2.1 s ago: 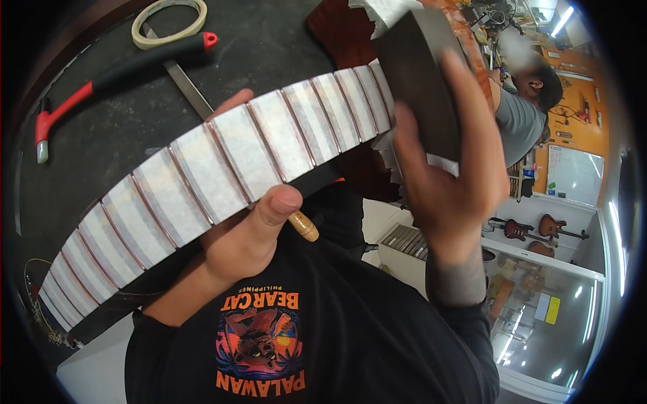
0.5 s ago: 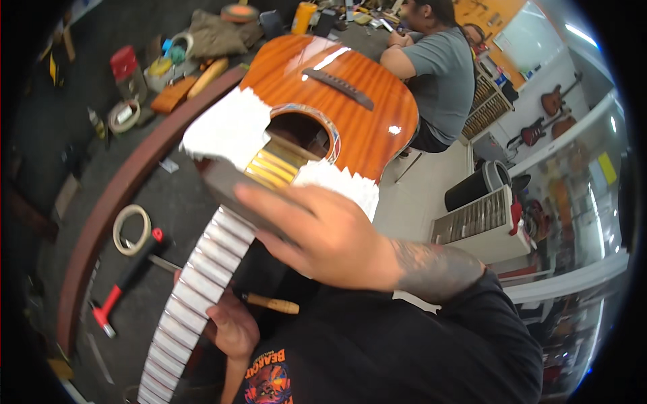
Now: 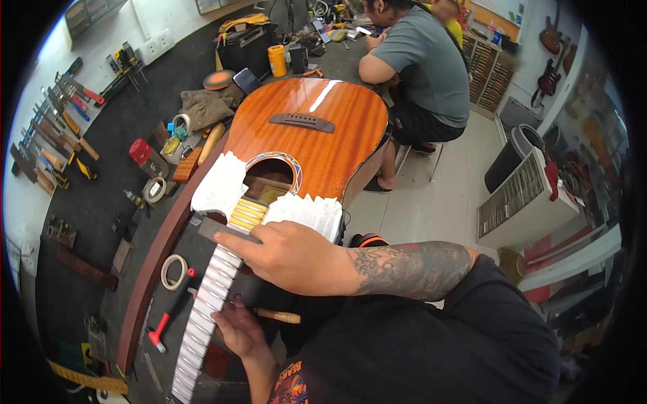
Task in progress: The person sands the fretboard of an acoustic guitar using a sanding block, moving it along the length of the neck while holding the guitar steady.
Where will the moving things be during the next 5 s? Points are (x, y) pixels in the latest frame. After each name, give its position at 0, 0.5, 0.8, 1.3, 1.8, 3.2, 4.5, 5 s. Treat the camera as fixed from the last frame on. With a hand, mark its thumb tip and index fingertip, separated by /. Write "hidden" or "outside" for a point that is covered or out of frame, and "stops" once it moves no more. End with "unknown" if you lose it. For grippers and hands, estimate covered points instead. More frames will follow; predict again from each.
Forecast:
dark sanding block: (228, 236) (265, 226) (273, 221) (269, 238) (218, 223) (217, 233) (201, 227) (255, 231)
left hand: (210, 317)/(203, 293) (199, 338)/(206, 316) (203, 326)/(192, 301) (226, 324)/(201, 301) (226, 326)/(203, 301) unknown
right hand: (256, 258)/(224, 233) (280, 255)/(260, 206) (289, 249)/(277, 194) (291, 262)/(270, 218) (247, 241)/(216, 212) (243, 250)/(212, 221) (233, 254)/(201, 229) (276, 252)/(246, 219)

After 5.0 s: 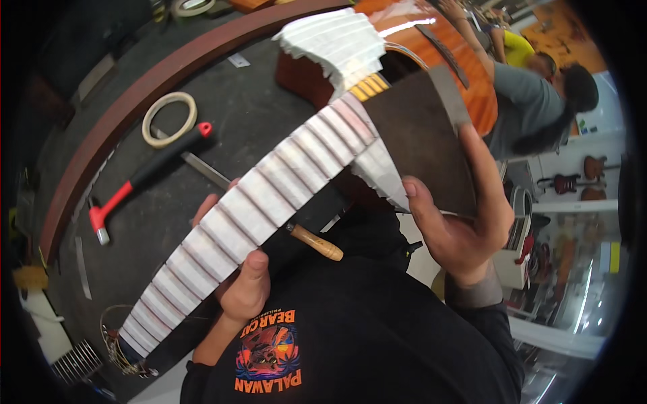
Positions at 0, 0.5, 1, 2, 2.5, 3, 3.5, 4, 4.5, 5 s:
dark sanding block: (425, 143) (389, 168) (387, 172) (346, 124) (398, 173) (429, 182) (405, 151) (386, 158) (384, 153) (425, 172)
left hand: (252, 254)/(205, 195) (262, 259)/(213, 192) (266, 260)/(216, 195) (269, 259)/(216, 190) (271, 260)/(222, 185) (262, 254)/(213, 188) (245, 254)/(205, 185) (246, 259)/(202, 191) stops
right hand: (416, 183)/(459, 131) (392, 193)/(388, 166) (392, 195)/(380, 165) (369, 159)/(340, 124) (397, 186)/(393, 152) (419, 191)/(452, 136) (403, 174)/(442, 117) (375, 177)/(395, 118) (363, 162)/(378, 101) (410, 209)/(458, 150)

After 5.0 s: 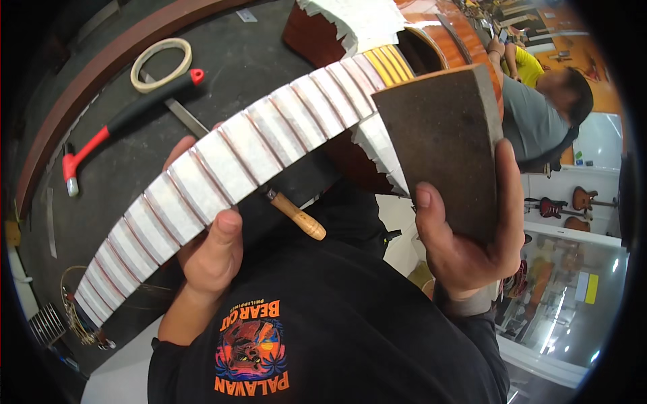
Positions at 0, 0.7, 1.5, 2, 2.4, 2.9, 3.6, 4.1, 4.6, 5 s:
dark sanding block: (442, 151) (339, 64) (357, 89) (386, 149) (383, 133) (386, 142) (402, 125) (385, 133) (360, 103) (375, 111)
left hand: (226, 217)/(188, 136) (234, 220)/(191, 136) (235, 224)/(187, 140) (229, 222)/(182, 141) (223, 221)/(180, 142) (228, 222)/(185, 141) (220, 216)/(182, 136) (229, 211)/(187, 130) (237, 215)/(200, 123) (242, 210)/(202, 123)
right hand: (417, 189)/(481, 134) (349, 119)/(366, 42) (360, 143)/(383, 74) (367, 173)/(401, 109) (370, 163)/(395, 96) (370, 166)/(395, 107) (387, 170)/(448, 117) (380, 167)/(404, 127) (372, 145)/(383, 96) (377, 146)/(384, 102)

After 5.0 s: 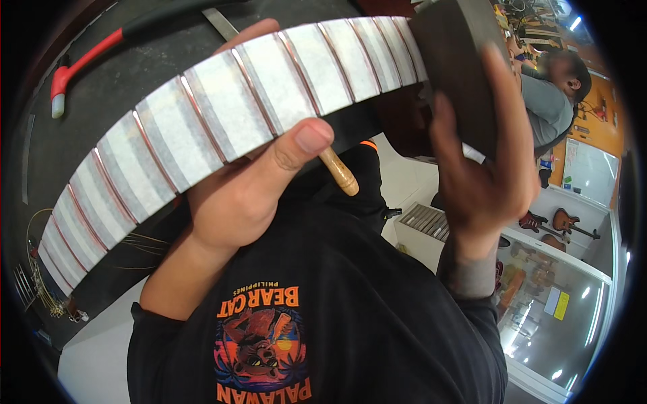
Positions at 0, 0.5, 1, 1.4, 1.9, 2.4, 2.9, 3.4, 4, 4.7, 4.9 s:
dark sanding block: (460, 73) (486, 138) (440, 24) (444, 20) (464, 92) (485, 155) outside (443, 65) (428, 5) (456, 73) (432, 27)
left hand: (320, 130)/(263, 30) (317, 132)/(262, 33) (306, 130)/(248, 40) (296, 131)/(239, 37) (300, 132)/(237, 38) (316, 138)/(249, 41) (308, 135)/(246, 44) (313, 138)/(248, 39) (309, 137)/(241, 41) (304, 139)/(243, 45) (294, 137)/(231, 43)
right hand: (445, 107)/(480, 67) (457, 156)/(522, 136) (435, 60)/(489, 9) (438, 84)/(498, 32) (440, 115)/(499, 68) (452, 173)/(512, 142) (406, 50)/outside (418, 101)/(480, 44) (414, 50)/(475, 10) (405, 68)/(472, 25) (401, 67)/(457, 17)

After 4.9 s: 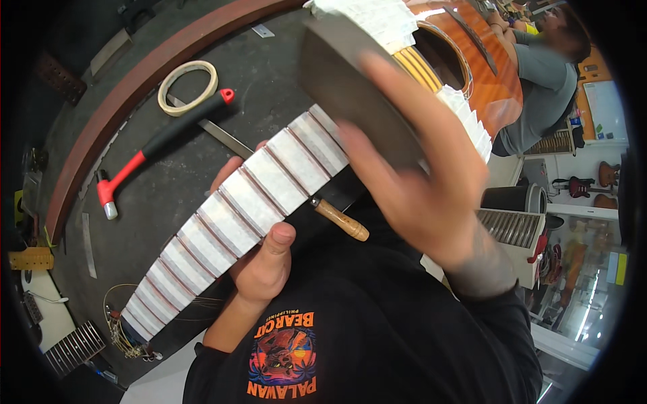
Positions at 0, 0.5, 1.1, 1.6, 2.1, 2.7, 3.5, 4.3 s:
dark sanding block: (362, 91) (436, 182) (481, 98) (462, 111) (384, 101) (408, 152) (434, 190) (442, 160)
left hand: (282, 226)/(229, 153) (279, 224)/(230, 152) (272, 226)/(215, 146) (264, 213)/(214, 154) (305, 206)/(248, 140) (305, 203)/(254, 141) (320, 214)/(307, 166) (317, 202)/(269, 140)
right hand: (355, 136)/(374, 74) (413, 204)/(473, 164) (520, 128)/(501, 74) (461, 160)/(495, 89) (390, 144)/(411, 90) (400, 187)/(423, 154) (420, 201)/(432, 185) (425, 192)/(479, 162)

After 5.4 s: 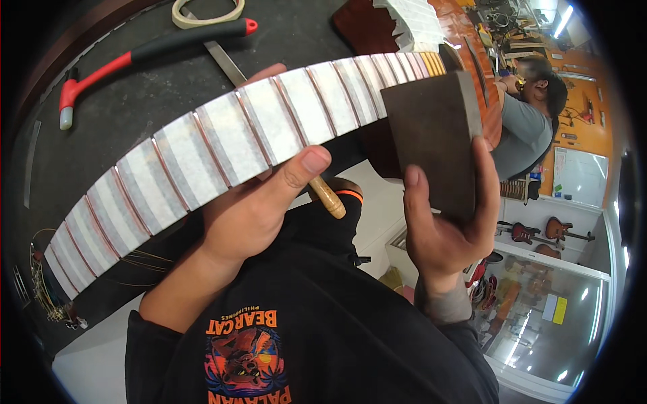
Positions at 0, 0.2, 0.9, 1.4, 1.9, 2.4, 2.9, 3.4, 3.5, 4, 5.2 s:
dark sanding block: (435, 141) (399, 33) (451, 161) (416, 131) (425, 156) (410, 88) (380, 31) (387, 62) (417, 135) (427, 157) (407, 90)
right hand: (413, 152)/(470, 111) (388, 64)/(433, 5) (424, 183)/(490, 148) (387, 144)/(449, 97) (393, 168)/(458, 127) (385, 109)/(450, 48) (375, 79)/(428, 8) (377, 114)/(418, 44) (388, 159)/(428, 112) (404, 164)/(435, 126) (389, 127)/(433, 77)

